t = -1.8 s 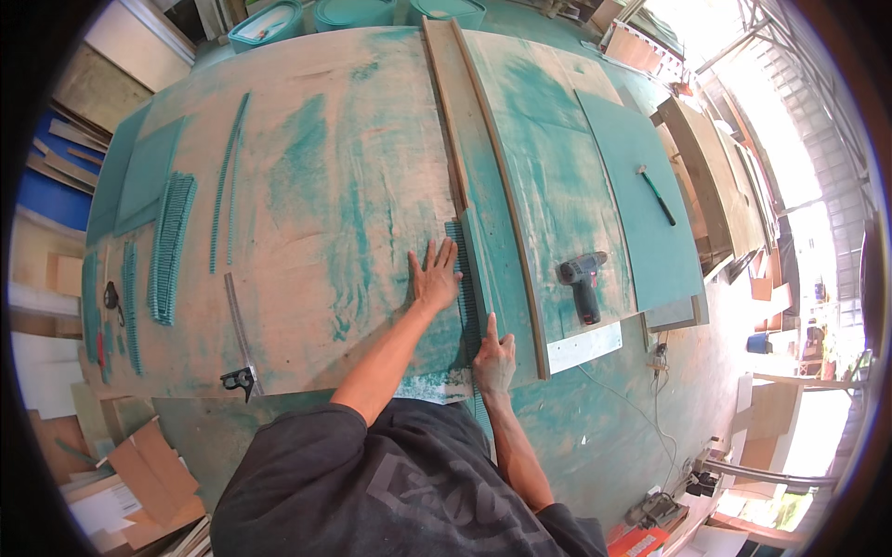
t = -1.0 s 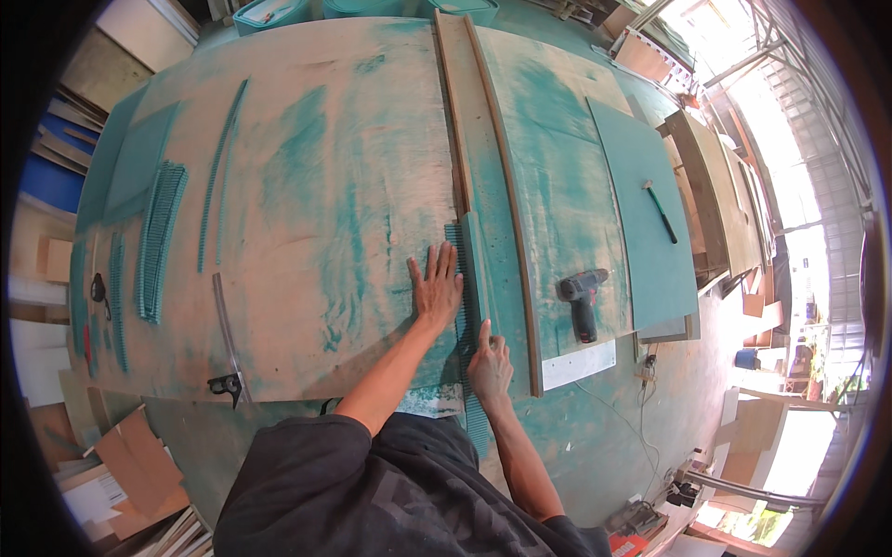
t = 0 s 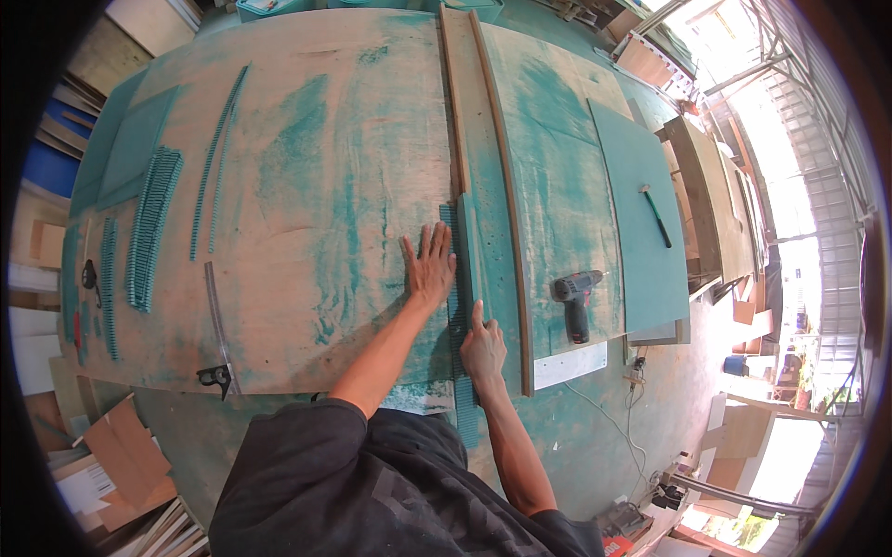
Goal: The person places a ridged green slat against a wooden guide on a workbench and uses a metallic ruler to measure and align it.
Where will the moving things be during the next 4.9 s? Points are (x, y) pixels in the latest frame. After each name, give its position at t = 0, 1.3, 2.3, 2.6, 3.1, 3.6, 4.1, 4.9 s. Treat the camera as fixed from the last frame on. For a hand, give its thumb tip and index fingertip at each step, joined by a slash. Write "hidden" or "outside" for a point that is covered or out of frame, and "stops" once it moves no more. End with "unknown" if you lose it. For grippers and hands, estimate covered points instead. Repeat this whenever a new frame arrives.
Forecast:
wide ridged green slat: hidden (457, 304) (459, 280) (459, 276) (457, 273) (456, 271) (458, 268) (456, 260)
long smooth green push block: (471, 272) (469, 255) (469, 230) (468, 223) stops
right hand: (475, 333)/(483, 301) (473, 317)/(482, 283) (471, 290)/(479, 255) (469, 282)/(478, 247) (469, 277)/(478, 244) (467, 276)/(478, 241) stops

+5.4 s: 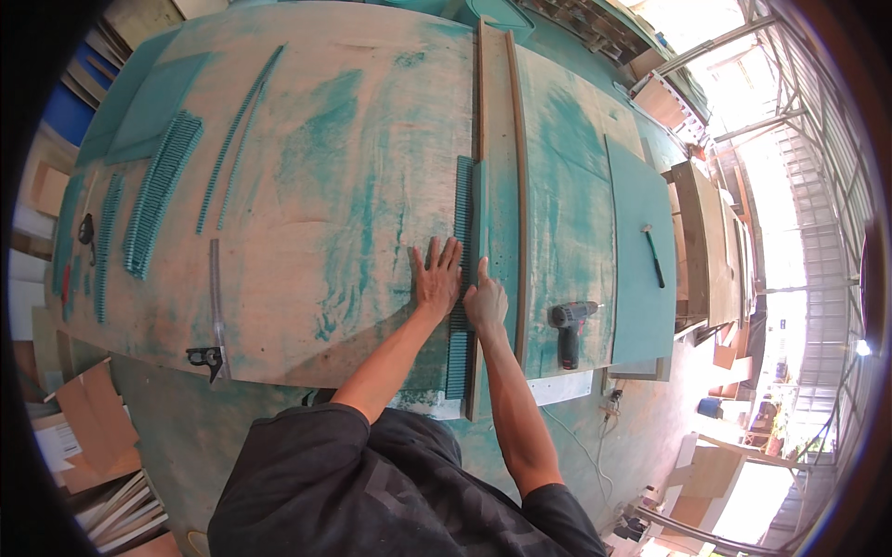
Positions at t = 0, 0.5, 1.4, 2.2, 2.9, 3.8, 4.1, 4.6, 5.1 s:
wide ridged green slat: (463, 269) (464, 261) (465, 258) (465, 244) (465, 232) (465, 222) (463, 221) (466, 217) (465, 206)

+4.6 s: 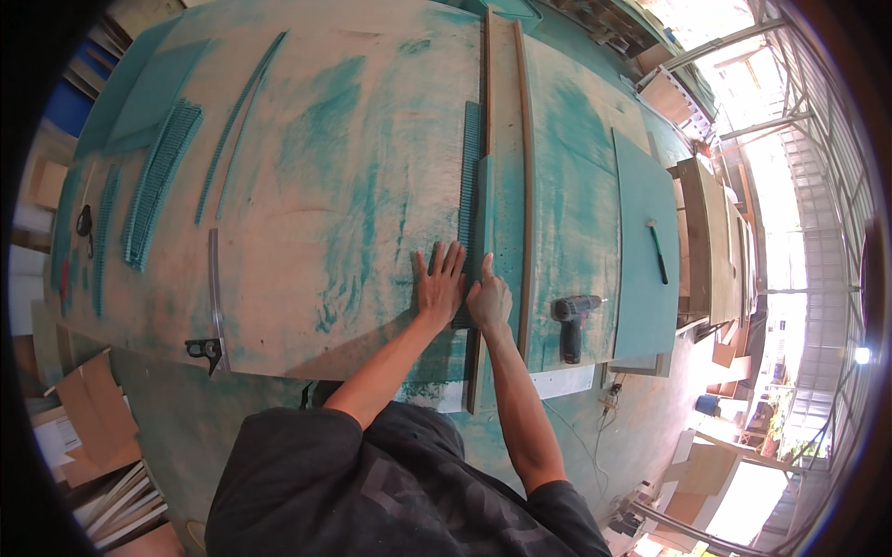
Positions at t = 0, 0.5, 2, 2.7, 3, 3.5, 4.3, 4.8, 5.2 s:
wide ridged green slat: (470, 206) (468, 194) (471, 179) (468, 170) hidden hidden (469, 146) (471, 139) (473, 134)
long smooth green push block: (485, 230) (485, 217) (484, 233) (484, 222) (484, 214) (483, 213) (484, 205) (485, 207) (485, 197)
right hand: (478, 285)/(491, 254) (477, 273)/(492, 241) (478, 289)/(493, 257) (478, 277)/(493, 245) (479, 267)/(495, 236) (478, 268)/(492, 236) (480, 259)/(492, 227) (480, 260)/(494, 229) (480, 249)/(494, 217)

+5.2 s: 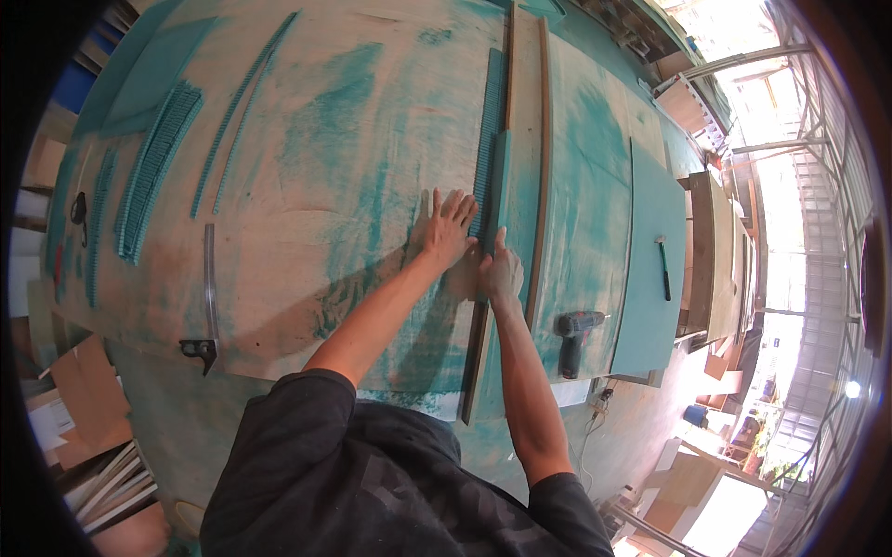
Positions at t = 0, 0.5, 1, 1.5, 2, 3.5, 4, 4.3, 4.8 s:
wide ridged green slat: (489, 135) (489, 132) (489, 129) hidden hidden (432, 177) stops
long smooth green push block: (498, 205) (497, 208) (497, 202) (497, 198) (498, 197) (493, 184) (491, 221) (485, 276) (467, 340)
right hand: (489, 258)/(505, 226) (488, 264)/(504, 232) (488, 256)/(504, 225) (489, 252)/(506, 221) (489, 250)/(505, 219) (487, 244)/(502, 212) (481, 283)/(500, 250) (472, 338)/(491, 306) (460, 398)/(483, 374)

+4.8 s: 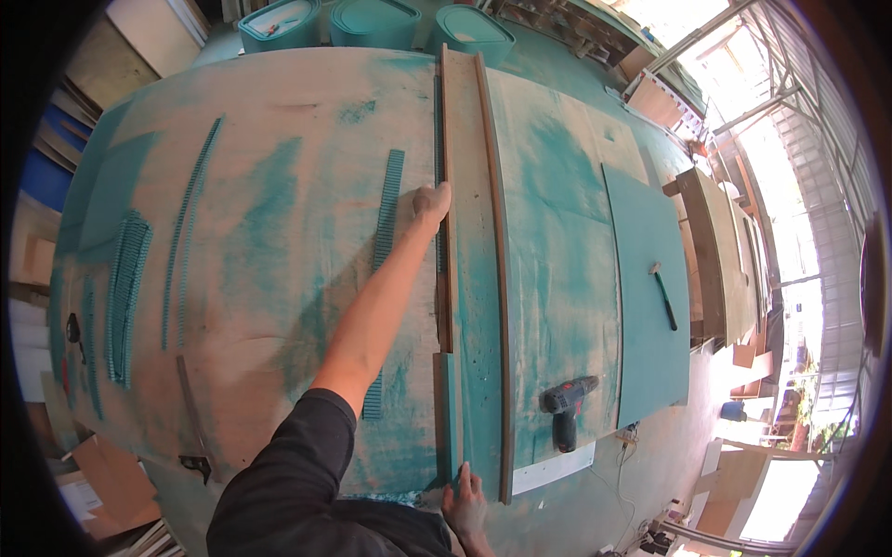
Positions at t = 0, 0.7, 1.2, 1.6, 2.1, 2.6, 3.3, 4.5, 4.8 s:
wide ridged green slat: (381, 267) (381, 267) (381, 267) (381, 267) (381, 267) (381, 267) (381, 267) (379, 342) (392, 420)
long smooth green push block: (449, 432) (450, 431) (451, 431) (452, 431) (452, 431) (456, 428) (448, 432) (507, 440) (523, 423)
thin ridged green strip: (440, 209) (445, 202) (442, 195) (377, 179) (241, 294) (191, 273) (180, 251) (189, 254) (189, 254)
left hand: (449, 188)/(435, 191) (459, 198)/(443, 200) (447, 190)/(439, 195) (390, 186)/(393, 187) (253, 317)/(252, 314) (209, 279)/(200, 276) (194, 277)/(192, 272) (388, 429)/(380, 419) (417, 499)/(414, 492)
right hand: (449, 489)/(470, 464) (445, 488)/(467, 462) (448, 486)/(467, 461) (448, 484)/(469, 458) (454, 477)/(474, 452) (459, 474)/(478, 449) (453, 475)/(472, 450) (497, 472)/(503, 461) (530, 439)/(528, 429)

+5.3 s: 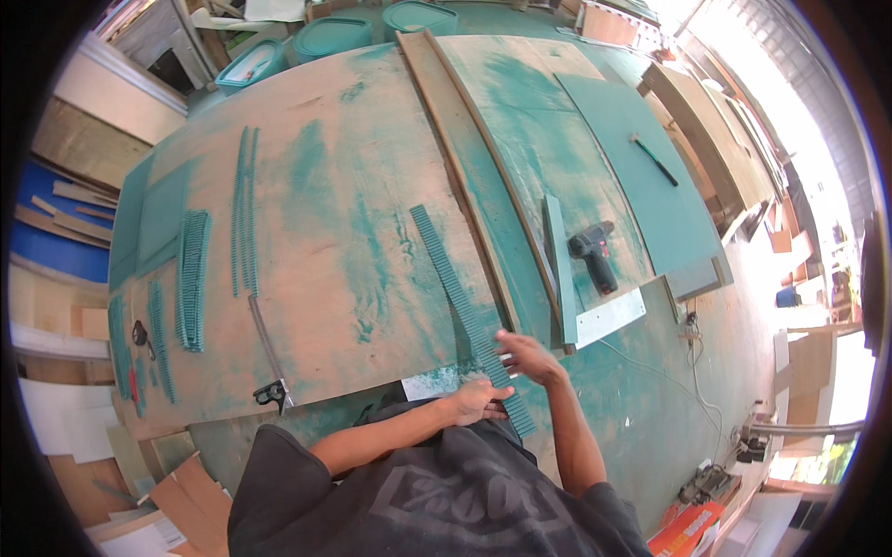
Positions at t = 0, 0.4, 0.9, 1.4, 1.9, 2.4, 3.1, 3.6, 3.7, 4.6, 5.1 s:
wide ridged green slat: (467, 315) (500, 332) (504, 322) (503, 320) (501, 317) (496, 310) (494, 303) stops
left hand: (512, 388)/(510, 394) (473, 339)/(478, 345) (487, 287)/(478, 260) (486, 289)/(479, 247) (487, 282)/(478, 240) (482, 275)/(475, 234) (480, 271)/(469, 228) stops
right hand: (505, 337)/(505, 333) (512, 379)/(514, 360) (512, 382)/(526, 370) (513, 391)/(545, 354) (506, 386)/(549, 352) (512, 389)/(545, 353) (515, 381)/(517, 352) (514, 380)/(518, 350) (513, 379)/(518, 348) (515, 365)/(520, 346) (570, 306)/(591, 294)

